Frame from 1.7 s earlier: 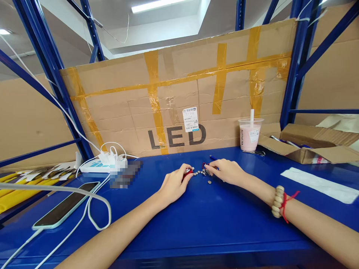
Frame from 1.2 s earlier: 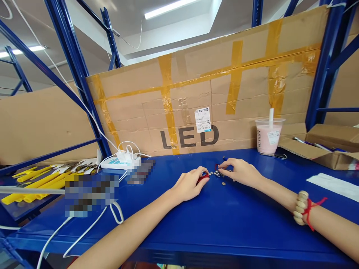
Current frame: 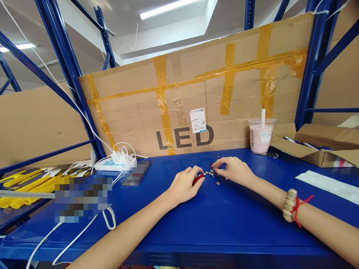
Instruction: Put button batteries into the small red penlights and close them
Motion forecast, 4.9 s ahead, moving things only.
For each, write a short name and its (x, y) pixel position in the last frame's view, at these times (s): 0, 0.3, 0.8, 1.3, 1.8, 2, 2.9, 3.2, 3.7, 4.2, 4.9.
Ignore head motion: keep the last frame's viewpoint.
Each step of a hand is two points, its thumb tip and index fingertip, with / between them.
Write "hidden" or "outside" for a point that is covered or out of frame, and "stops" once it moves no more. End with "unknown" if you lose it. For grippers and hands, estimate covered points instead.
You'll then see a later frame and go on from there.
small red penlight: (198, 179) (196, 177) (197, 177) (198, 173) (198, 174) (199, 176) (197, 172) (201, 173) (203, 178) (204, 184) (200, 175)
silver button battery: hidden hidden hidden hidden hidden hidden (207, 166) (207, 169) (208, 177) (208, 182) (205, 173)
left hand: (204, 178)/(204, 174) (201, 177)/(201, 174) (202, 177)/(202, 174) (202, 175)/(203, 172) (202, 175)/(204, 172) (203, 177)/(204, 172) (201, 172)/(203, 171) (204, 174)/(206, 175) (205, 180)/(211, 180) (206, 184)/(210, 187) (201, 175)/(208, 172)
right hand: (218, 169)/(213, 169) (218, 168)/(212, 166) (218, 169)/(211, 166) (217, 164)/(211, 165) (215, 165)/(210, 166) (215, 168)/(209, 168) (206, 166)/(206, 160) (206, 169)/(208, 161) (208, 178)/(208, 171) (207, 185)/(214, 195) (203, 173)/(207, 184)

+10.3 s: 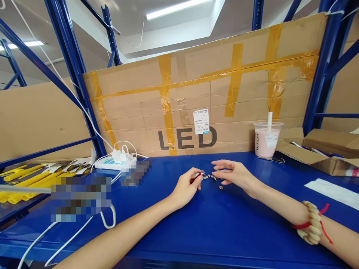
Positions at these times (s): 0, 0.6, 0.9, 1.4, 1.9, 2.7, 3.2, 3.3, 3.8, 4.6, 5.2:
small red penlight: (196, 176) (196, 177) (196, 176) (197, 176) (197, 177) (199, 177) (202, 179) (203, 180) (205, 187) (202, 184) (200, 181)
silver button battery: (203, 173) (203, 173) (203, 173) (204, 173) (204, 174) (206, 175) (209, 178) (209, 179) (212, 186) (209, 183) (208, 179)
left hand: (204, 176)/(205, 176) (203, 176)/(205, 177) (203, 176)/(206, 176) (203, 176)/(206, 176) (203, 177)/(206, 177) (205, 178)/(208, 179) (207, 177)/(211, 185) (209, 180)/(211, 186) (210, 188)/(209, 191) (208, 184)/(210, 182) (208, 181)/(207, 182)
right hand: (213, 173)/(211, 163) (213, 171)/(210, 163) (215, 171)/(211, 164) (214, 174)/(210, 165) (212, 175)/(210, 167) (209, 172)/(206, 168) (208, 178)/(206, 177) (208, 180)/(208, 180) (211, 187)/(214, 187) (208, 184)/(212, 187) (208, 179)/(208, 179)

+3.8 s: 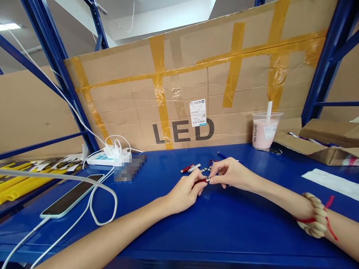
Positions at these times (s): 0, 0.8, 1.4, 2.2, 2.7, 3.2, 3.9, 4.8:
small red penlight: (201, 181) (197, 178) (196, 175) stops
silver button battery: (208, 180) (205, 177) (204, 173) (206, 173) (207, 175) (208, 178) (211, 199) hidden
left hand: (206, 182)/(204, 185) (204, 178)/(206, 176) (204, 175)/(203, 176) (204, 174)/(207, 176) (203, 176)/(209, 177) (203, 177)/(209, 179) (200, 171)/(203, 170) (204, 174)/(206, 175)
right hand: (207, 181)/(210, 181) (204, 178)/(208, 181) (204, 173)/(204, 173) (205, 174)/(210, 176) (205, 176)/(213, 179) (205, 180)/(212, 185) (206, 192)/(205, 188) (205, 190)/(205, 188)

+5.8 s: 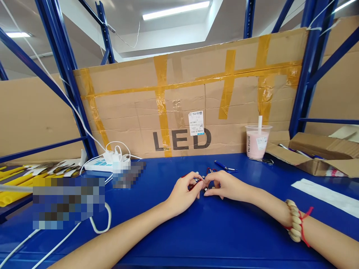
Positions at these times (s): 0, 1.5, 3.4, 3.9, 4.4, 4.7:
small red penlight: (194, 184) (192, 179) hidden (185, 173) stops
left hand: (203, 181)/(204, 183) (196, 179)/(198, 179) unknown
right hand: (204, 195)/(204, 191) (201, 191)/(201, 189) (117, 155)/(116, 153) (113, 158)/(115, 157) (110, 165)/(113, 156) (113, 167)/(114, 160)

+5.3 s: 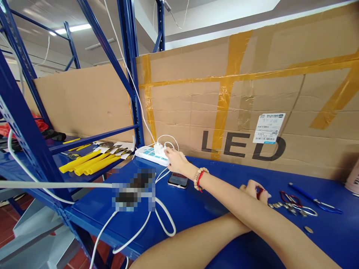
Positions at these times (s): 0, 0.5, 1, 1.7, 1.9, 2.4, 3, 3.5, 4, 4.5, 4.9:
small red penlight: (259, 192) (259, 193) (257, 191) (262, 194) (263, 195) (262, 194) (264, 194) (263, 193) (263, 194) (263, 195) (272, 201)
left hand: (265, 193)/(263, 191) (264, 194)/(263, 190) (264, 193)/(263, 190) (268, 195)/(267, 192) (268, 195)/(268, 192) (269, 196)/(269, 193) (271, 194)/(270, 192) (269, 195)/(267, 191) (262, 188)/(261, 185) (275, 195)/(270, 191) (290, 204)/(282, 200)
right hand: (170, 164)/(165, 153) (166, 157)/(164, 152) (173, 146)/(172, 148) (164, 159)/(164, 152) (162, 158)/(166, 147) (161, 152)/(163, 152) (162, 153)/(164, 152) (157, 164)/(164, 148) (232, 189)/(219, 164) (292, 184)/(285, 193) (314, 245)/(295, 232)

